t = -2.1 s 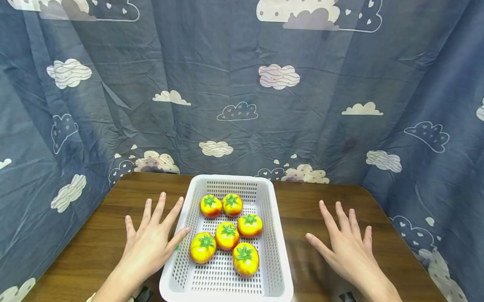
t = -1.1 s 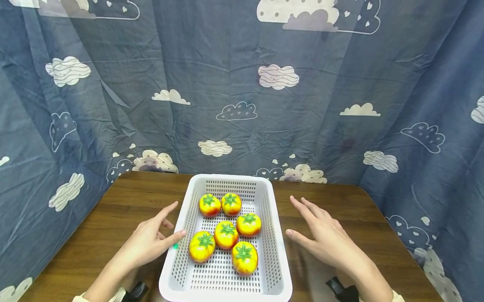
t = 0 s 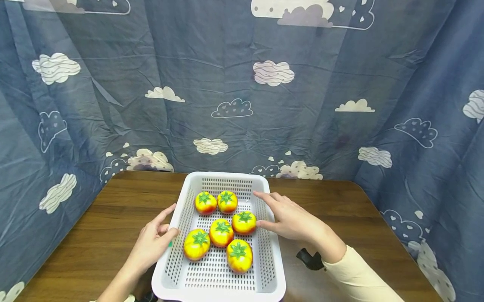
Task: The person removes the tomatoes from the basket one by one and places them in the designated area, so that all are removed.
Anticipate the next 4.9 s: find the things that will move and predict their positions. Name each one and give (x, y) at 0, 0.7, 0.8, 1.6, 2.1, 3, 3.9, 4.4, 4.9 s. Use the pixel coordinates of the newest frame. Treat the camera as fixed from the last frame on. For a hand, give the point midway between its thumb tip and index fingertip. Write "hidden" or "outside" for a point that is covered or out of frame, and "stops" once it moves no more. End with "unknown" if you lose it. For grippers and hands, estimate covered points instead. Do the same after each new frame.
yellow-red tomato: (244, 222) (244, 222) (244, 222) (240, 221) (238, 220) (236, 211) (249, 193) (258, 185) (268, 183)
right hand: (261, 207) (245, 210) (243, 212) (243, 222) (243, 221) (241, 212) (251, 192) (263, 185) (273, 182)

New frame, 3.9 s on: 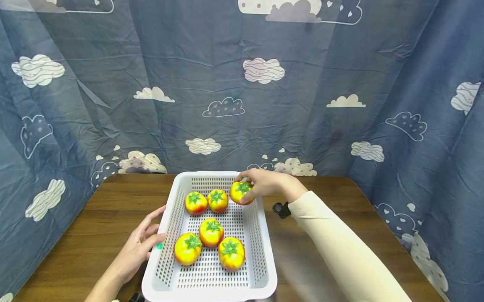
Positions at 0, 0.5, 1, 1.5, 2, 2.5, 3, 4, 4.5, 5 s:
yellow-red tomato: (242, 193) (251, 185) (261, 182) (272, 181) (278, 188) (276, 194) (276, 195) stops
right hand: (245, 192) (256, 184) (266, 181) (277, 179) (283, 185) (282, 190) (283, 191) (285, 193) (287, 188) (284, 175)

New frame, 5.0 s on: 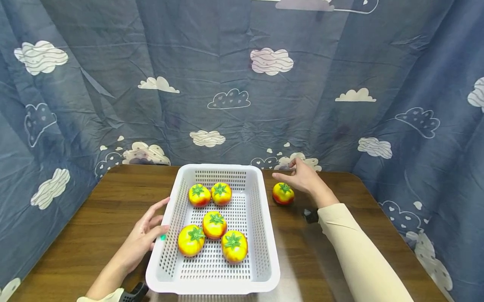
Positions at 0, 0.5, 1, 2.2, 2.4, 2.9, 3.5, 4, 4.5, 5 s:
yellow-red tomato: (222, 194) (222, 194) (222, 194) (222, 194) (220, 193) (220, 193) (224, 188) (230, 180) (236, 174) (243, 171)
right hand: (289, 171) (265, 167) (243, 176) (229, 191) (229, 192) (227, 192) (231, 187) (237, 179) (242, 173) (249, 170)

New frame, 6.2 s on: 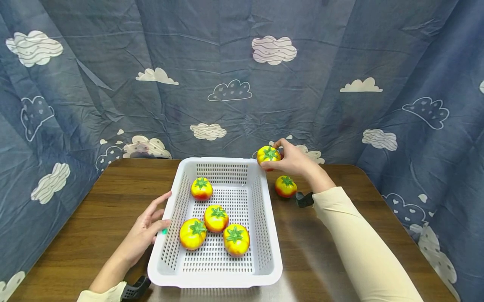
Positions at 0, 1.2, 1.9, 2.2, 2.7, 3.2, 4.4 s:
yellow-red tomato: (268, 158) (298, 165) (308, 176) (308, 180) (307, 186) stops
right hand: (275, 156) (303, 163) (314, 174) (314, 178) (313, 184) (312, 184) (294, 162)

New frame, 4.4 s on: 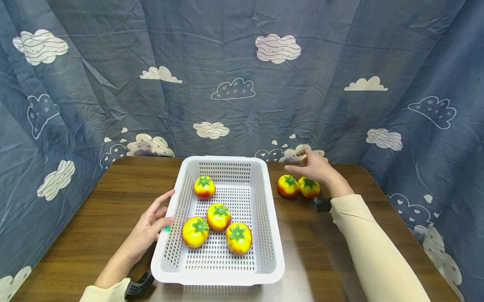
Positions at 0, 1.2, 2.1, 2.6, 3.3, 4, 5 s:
yellow-red tomato: (204, 187) (204, 187) (204, 187) (204, 187) (204, 187) (203, 187) (218, 175)
right hand: (297, 161) (232, 165) (215, 178) (214, 183) (214, 185) (212, 185) (226, 174)

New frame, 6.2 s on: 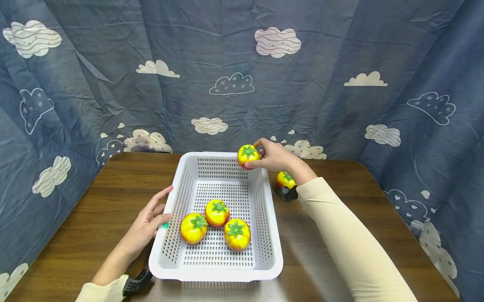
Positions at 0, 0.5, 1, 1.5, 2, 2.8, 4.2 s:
yellow-red tomato: (249, 156) (262, 153) (278, 155) (297, 156) (314, 160) (325, 168) (329, 184)
right hand: (257, 156) (270, 154) (286, 154) (304, 155) (322, 160) (333, 167) (336, 183)

